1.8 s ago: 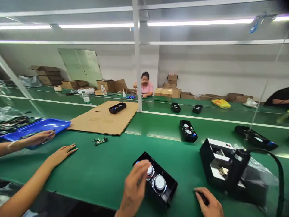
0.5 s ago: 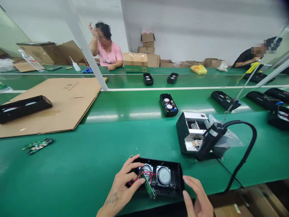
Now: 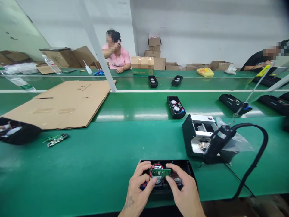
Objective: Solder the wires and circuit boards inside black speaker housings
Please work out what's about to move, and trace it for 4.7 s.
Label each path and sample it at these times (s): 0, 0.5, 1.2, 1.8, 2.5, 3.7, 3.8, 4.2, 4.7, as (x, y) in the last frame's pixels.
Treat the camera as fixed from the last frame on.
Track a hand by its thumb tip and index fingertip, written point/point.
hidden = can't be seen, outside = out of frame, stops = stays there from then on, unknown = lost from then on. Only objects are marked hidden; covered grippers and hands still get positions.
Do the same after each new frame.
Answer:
black speaker housing: (165, 177) (165, 177) (167, 178) (167, 178) (161, 168) (162, 166) (168, 168) (168, 178) (166, 173)
black electric screwdriver: (218, 143) (218, 143) (218, 143) (218, 143) (218, 143) (218, 143) (218, 143) (218, 143) (255, 155)
green wired circuit board: (161, 172) (159, 170) (157, 189) (156, 190) hidden hidden hidden (171, 183) (171, 183)
left hand: (152, 176)/(151, 187) (152, 179)/(152, 189) (151, 201)/(152, 188) (151, 197)/(156, 188) (157, 177)/(150, 169) (160, 181)/(152, 172) (160, 185)/(154, 177) (158, 199)/(154, 191) (163, 192)/(155, 184)
right hand: (167, 174)/(165, 165) (164, 167)/(163, 160) (166, 188)/(159, 192) (168, 195)/(157, 196) (163, 172)/(158, 166) (158, 178)/(157, 172) (160, 180)/(157, 172) (218, 149)/(225, 139) (222, 146)/(231, 145)

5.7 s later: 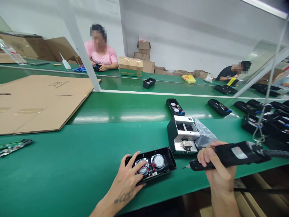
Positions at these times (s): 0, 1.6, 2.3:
black electric screwdriver: (226, 156) (195, 164) (196, 170)
right hand: (208, 148)/(213, 145) (174, 161)/(179, 158) (179, 162)/(184, 162)

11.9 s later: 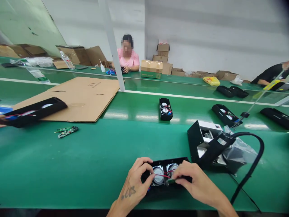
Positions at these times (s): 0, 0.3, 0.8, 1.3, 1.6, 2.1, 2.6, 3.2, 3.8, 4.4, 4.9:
green wired circuit board: (171, 181) (168, 182) (161, 177) (169, 164) (164, 184) (160, 185) (161, 185) (160, 185) (160, 184) hidden hidden
left hand: (152, 172)/(152, 175) (155, 190)/(153, 179) (154, 193)/(157, 186) (156, 190)/(159, 182) (158, 188)/(159, 185) (156, 189)/(159, 187) (156, 188)/(159, 186) (157, 190)/(159, 188) (158, 191)/(160, 188) (159, 189)/(161, 184) (160, 192)/(161, 186)
right hand: (176, 178)/(172, 184) (179, 185)/(174, 189) (174, 186)/(165, 193) (174, 171)/(171, 173) (176, 190)/(167, 195) (174, 191)/(164, 194) (174, 189)/(164, 192) (172, 188)/(166, 193) (173, 189)/(166, 193) (168, 183)/(165, 192) (171, 190)/(164, 191)

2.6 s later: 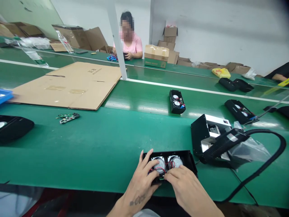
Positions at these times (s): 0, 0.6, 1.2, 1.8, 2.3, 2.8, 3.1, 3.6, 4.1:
black speaker housing: (169, 167) (169, 167) (169, 166) (169, 165) (168, 165) (166, 154) (165, 153) (165, 154) (167, 156)
left hand: (156, 177)/(160, 176) (157, 179)/(159, 177) (159, 180)/(161, 178) (159, 178)/(161, 174) (159, 181)/(161, 176) (162, 163)/(152, 154) (162, 162)/(153, 153) (162, 161)/(153, 152) (163, 166)/(154, 157)
right hand: (174, 180)/(164, 182) (172, 179)/(166, 183) (173, 179)/(167, 183) (168, 174)/(165, 182) (171, 180)/(164, 181) (163, 162)/(160, 151) (162, 161)/(162, 153) (160, 160)/(161, 153) (161, 164)/(159, 156)

